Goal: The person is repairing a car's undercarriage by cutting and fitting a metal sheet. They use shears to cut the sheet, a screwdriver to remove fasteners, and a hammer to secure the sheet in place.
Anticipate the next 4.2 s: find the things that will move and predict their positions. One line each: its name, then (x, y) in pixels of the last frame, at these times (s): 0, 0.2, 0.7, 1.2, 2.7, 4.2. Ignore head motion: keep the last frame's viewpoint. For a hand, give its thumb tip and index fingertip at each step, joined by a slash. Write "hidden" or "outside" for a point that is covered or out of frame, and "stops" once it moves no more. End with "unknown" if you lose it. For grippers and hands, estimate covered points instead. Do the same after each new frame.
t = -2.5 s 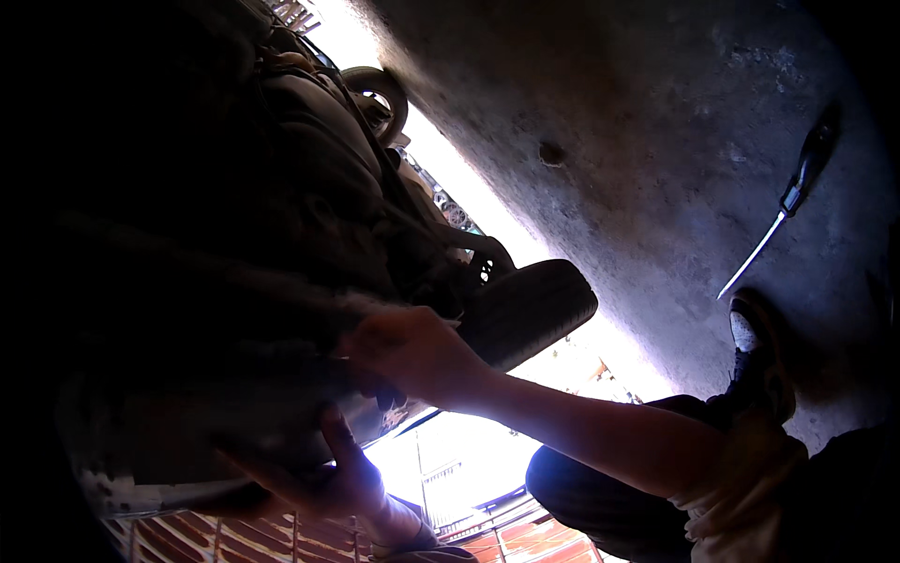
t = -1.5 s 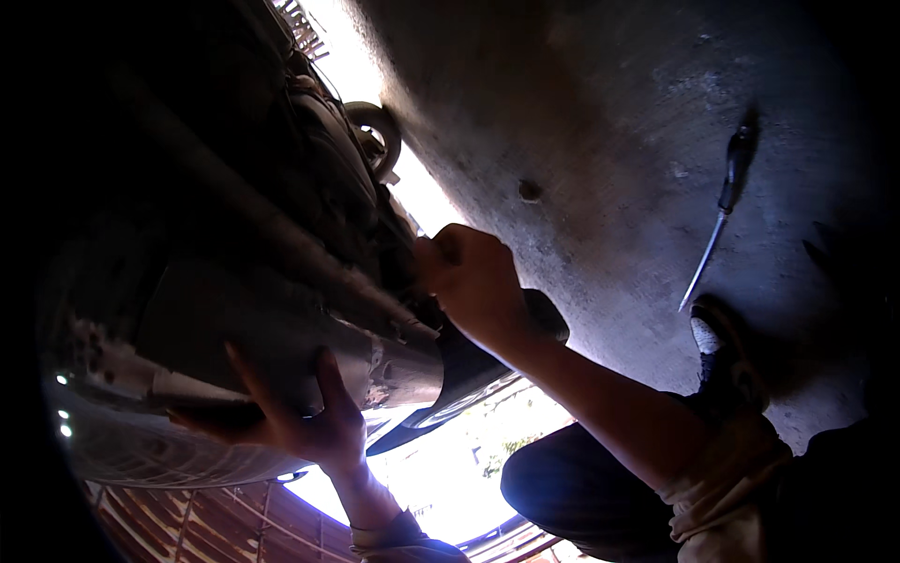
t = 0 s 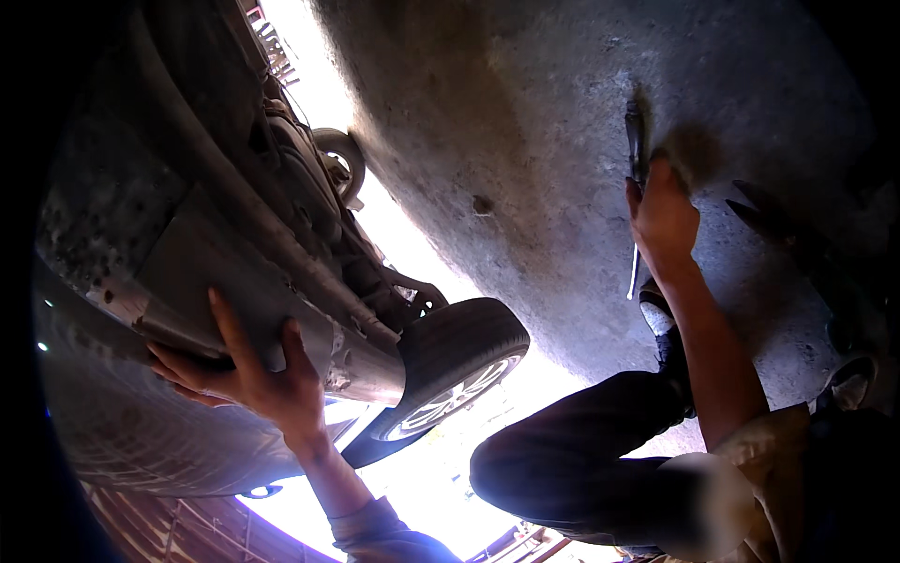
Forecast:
large curved gray metal sheet: (236, 293) hidden hidden hidden (241, 284) (446, 195)
right hand: (631, 182)/(655, 159) (631, 175)/(654, 160) (598, 174)/(613, 171) (588, 174)/(601, 176) (477, 272)/(473, 249) (486, 229)/(486, 213)

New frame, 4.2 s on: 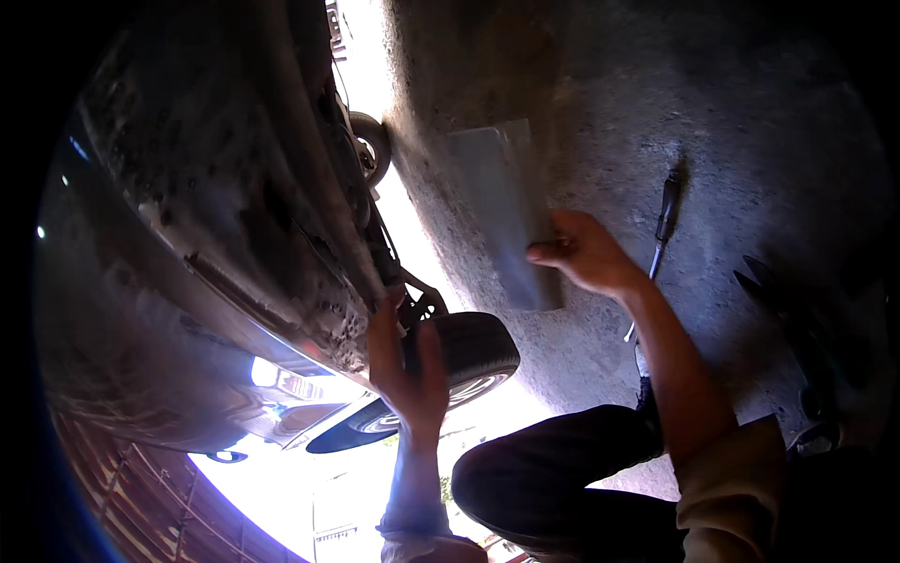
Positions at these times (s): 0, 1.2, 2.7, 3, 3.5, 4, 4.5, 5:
large curved gray metal sheet: (506, 214) (641, 240) stops
small flat metal strip: hidden hidden (336, 235) (335, 233) (441, 216) (791, 128) (792, 137) (419, 227)
left hand: (418, 323)/(386, 294) (340, 267)/(346, 265) (347, 259)/(367, 257) (349, 258)/(365, 261) (418, 270)/(472, 266) (350, 240)/(355, 218) (351, 241)/(353, 222) (398, 286)/(443, 259)
right hand: (527, 252)/(526, 236) (476, 225)/(486, 223) (312, 209)/(343, 223) (303, 196)/(338, 211) (506, 175)/(512, 208) (820, 119)/(818, 138) (816, 120)/(816, 142) (466, 193)/(488, 213)

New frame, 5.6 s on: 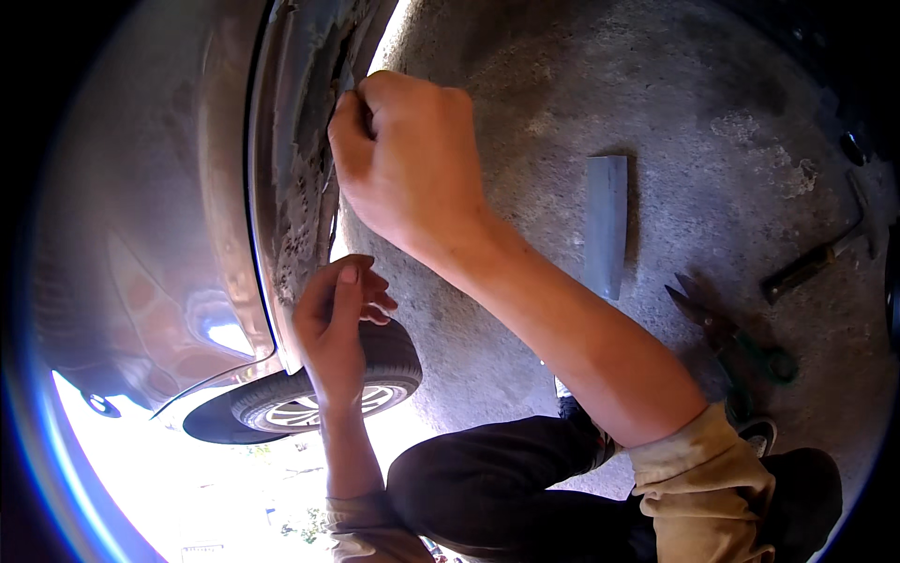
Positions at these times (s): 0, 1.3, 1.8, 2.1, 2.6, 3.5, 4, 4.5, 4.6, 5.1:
small flat metal strip: (335, 211) (349, 219) (330, 170) (317, 157) (319, 168) (648, 337) (660, 333) stops
hammer with black handle: (824, 253) hidden hidden hidden hidden (837, 265) (834, 262) (821, 267) (809, 252) (568, 287)
left hand: (342, 265)/(366, 258) (320, 213)/(339, 201) (309, 205)/(318, 203) (292, 193)/(289, 206) (302, 192)/(296, 211) (642, 331)/(628, 341) (568, 330)/(565, 315) (553, 323)/(550, 311) (553, 327)/(550, 315) (557, 355)/(560, 350)
right hand: (352, 98)/(371, 132) (362, 263)/(389, 268) (329, 236)/(342, 243) (311, 244)/(323, 247) (325, 246)/(334, 243) (841, 229)/(841, 233) (816, 244)/(837, 258) (804, 239)/(811, 252) (788, 229)/(797, 240) (573, 280)/(586, 282)

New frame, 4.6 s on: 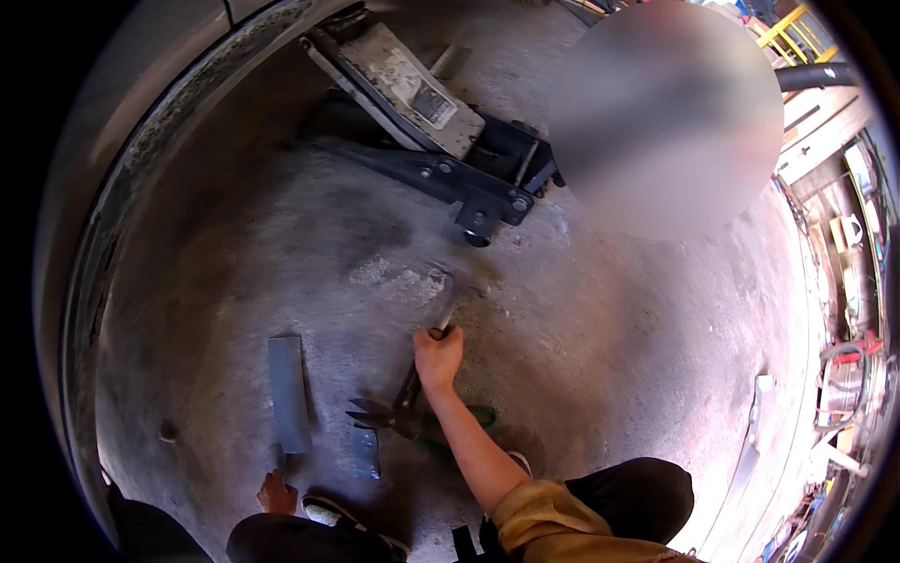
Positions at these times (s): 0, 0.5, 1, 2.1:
hammer with black handle: (433, 338) (278, 427) (322, 526) outside
left hand: (287, 488)/(280, 478) (295, 504)/(297, 500) outside outside
right hand: (422, 331)/(435, 334) (265, 434)/(276, 433) (315, 535)/(324, 533) outside

